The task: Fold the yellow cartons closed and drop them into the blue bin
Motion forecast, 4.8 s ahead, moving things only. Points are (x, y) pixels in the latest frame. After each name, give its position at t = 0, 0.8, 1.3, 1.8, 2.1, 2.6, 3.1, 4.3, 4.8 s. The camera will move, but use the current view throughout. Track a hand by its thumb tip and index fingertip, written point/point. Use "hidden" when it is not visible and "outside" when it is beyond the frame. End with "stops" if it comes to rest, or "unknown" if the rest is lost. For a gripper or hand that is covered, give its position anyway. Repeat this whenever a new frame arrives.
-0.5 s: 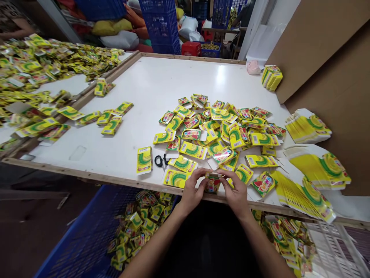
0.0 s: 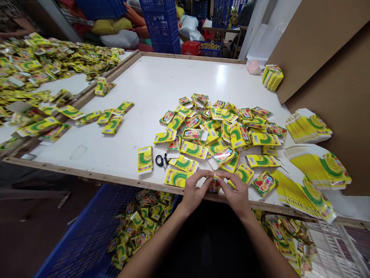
yellow carton: (243, 175) (239, 179) (218, 179) (219, 183) (222, 184) (221, 182) (186, 195) hidden hidden
yellow carton: (223, 155) (223, 155) (223, 155) (223, 155) (223, 155) (223, 155) (221, 156) (210, 180) (209, 183)
left hand: (212, 179)/(214, 177) (168, 184)/(171, 174) (216, 182)/(214, 171) (217, 178)/(220, 173) (220, 181)/(224, 176) (219, 176)/(223, 174) (184, 183)/(189, 180) (207, 179)/(211, 175) (207, 180)/(209, 176)
right hand: (219, 180)/(217, 177) (235, 175)/(246, 165) (232, 178)/(235, 171) (227, 179)/(222, 175) (224, 181)/(221, 175) (226, 177)/(224, 175) (224, 167)/(217, 157) (216, 178)/(210, 174) (213, 180)/(209, 174)

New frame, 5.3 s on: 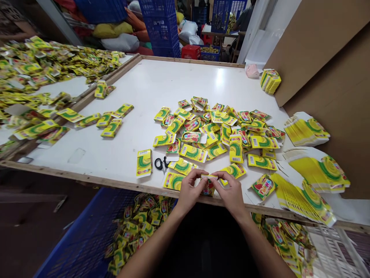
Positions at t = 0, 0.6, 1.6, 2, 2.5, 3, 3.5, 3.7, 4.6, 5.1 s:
yellow carton: (233, 172) (233, 172) (227, 175) (217, 179) (211, 184) (207, 185) (206, 185) (205, 185) hidden hidden
yellow carton: (236, 149) (236, 149) (236, 149) (236, 149) (236, 149) (236, 149) (236, 149) (236, 149) (213, 182) (212, 185)
left hand: (207, 178)/(208, 175) (206, 179)/(208, 178) (217, 191)/(218, 175) (218, 179)/(218, 172) (210, 182)/(211, 170) (206, 180)/(210, 177) (207, 176)/(208, 175) (206, 179)/(209, 177) (209, 180)/(207, 169) (210, 181)/(212, 173)
right hand: (212, 179)/(212, 177) (214, 181)/(212, 179) (228, 174)/(236, 165) (229, 179)/(232, 172) (220, 176)/(214, 176) (212, 181)/(209, 175) (213, 177)/(210, 175) (214, 181)/(210, 178) (217, 183)/(218, 174) (221, 177)/(217, 172)

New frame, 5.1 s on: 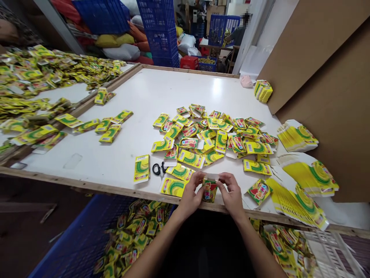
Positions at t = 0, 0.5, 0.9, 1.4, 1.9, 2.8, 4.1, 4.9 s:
yellow carton: (259, 192) (259, 192) (259, 192) (259, 192) (254, 194) (218, 190) (186, 204) hidden
left hand: (207, 186)/(210, 178) (208, 182)/(210, 179) (208, 183)/(210, 181) (206, 187)/(210, 186) (154, 193)/(159, 189) (215, 188)/(220, 184) (179, 193)/(185, 191) (166, 190)/(164, 187)
right hand: (218, 181)/(215, 177) (213, 184)/(212, 180) (215, 182)/(212, 181) (219, 189)/(214, 184) (249, 188)/(248, 190) (223, 185)/(218, 184) (217, 185)/(212, 182) (177, 191)/(178, 183)

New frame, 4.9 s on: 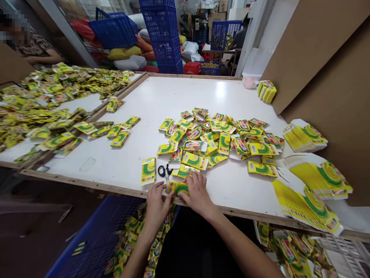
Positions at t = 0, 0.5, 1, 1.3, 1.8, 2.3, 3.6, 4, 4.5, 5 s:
yellow carton: (179, 188) (211, 188) (219, 190) (220, 189) (221, 189) (198, 197) hidden hidden hidden hidden
yellow carton: (195, 161) (195, 161) (195, 161) (195, 161) (195, 161) (195, 161) (214, 190) (216, 191) (215, 192) (199, 194)
left hand: (171, 191)/(169, 188) (213, 187)/(205, 176) (218, 185)/(221, 184) (220, 185)/(220, 179) (219, 183)/(221, 182) (191, 189)/(196, 188) (213, 184)/(214, 177) (214, 186)/(217, 183) (215, 183)/(217, 182) (192, 190)/(196, 188)
right hand: (181, 192)/(183, 185) (217, 194)/(217, 184) (225, 189)/(222, 183) (228, 184)/(224, 181) (224, 184)/(223, 182) (225, 176)/(221, 172) (222, 182)/(219, 180) (220, 186)/(217, 183) (221, 182)/(219, 183) (216, 183)/(214, 178)

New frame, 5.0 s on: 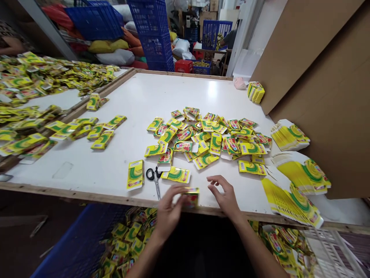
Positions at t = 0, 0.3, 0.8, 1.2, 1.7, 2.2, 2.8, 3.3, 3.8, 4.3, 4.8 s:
yellow carton: (176, 175) (175, 175) (201, 188) (205, 192) (206, 193) (205, 192) (205, 192) hidden hidden hidden hidden
yellow carton: (206, 160) (206, 160) (206, 160) (206, 160) (206, 160) (206, 160) (206, 160) (210, 157) (208, 191) stops
left hand: (182, 195)/(186, 192) (143, 203)/(145, 195) (200, 189)/(197, 178) (204, 185)/(204, 175) (207, 182)/(207, 181) (207, 179)/(206, 180) (205, 186)/(209, 183) (154, 194)/(155, 183) (206, 188)/(206, 182) (206, 187)/(208, 183) (207, 183)/(209, 182)
right hand: (208, 185)/(206, 180) (186, 181)/(180, 173) (212, 180)/(211, 177) (214, 181)/(211, 177) (211, 183)/(209, 182) (212, 180)/(209, 182) (212, 183)/(208, 183) (203, 163)/(202, 165) (214, 184)/(211, 182) (211, 187)/(207, 183) (212, 182)/(210, 183)

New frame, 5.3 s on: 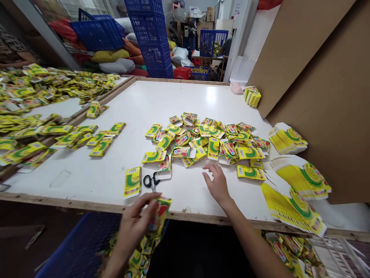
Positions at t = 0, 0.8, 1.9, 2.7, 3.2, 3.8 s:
yellow carton: (183, 153) (184, 159) (208, 203) stops
left hand: (159, 202)/(162, 195) (176, 186)/(175, 176) (205, 196)/(208, 191) (207, 187)/(208, 189) (207, 189)/(209, 190) (208, 192)/(212, 193)
right hand: (205, 173)/(202, 170) (194, 158)/(192, 160) (212, 196)/(209, 192) (211, 187)/(209, 190) (212, 192)/(210, 191) (213, 195)/(211, 193)

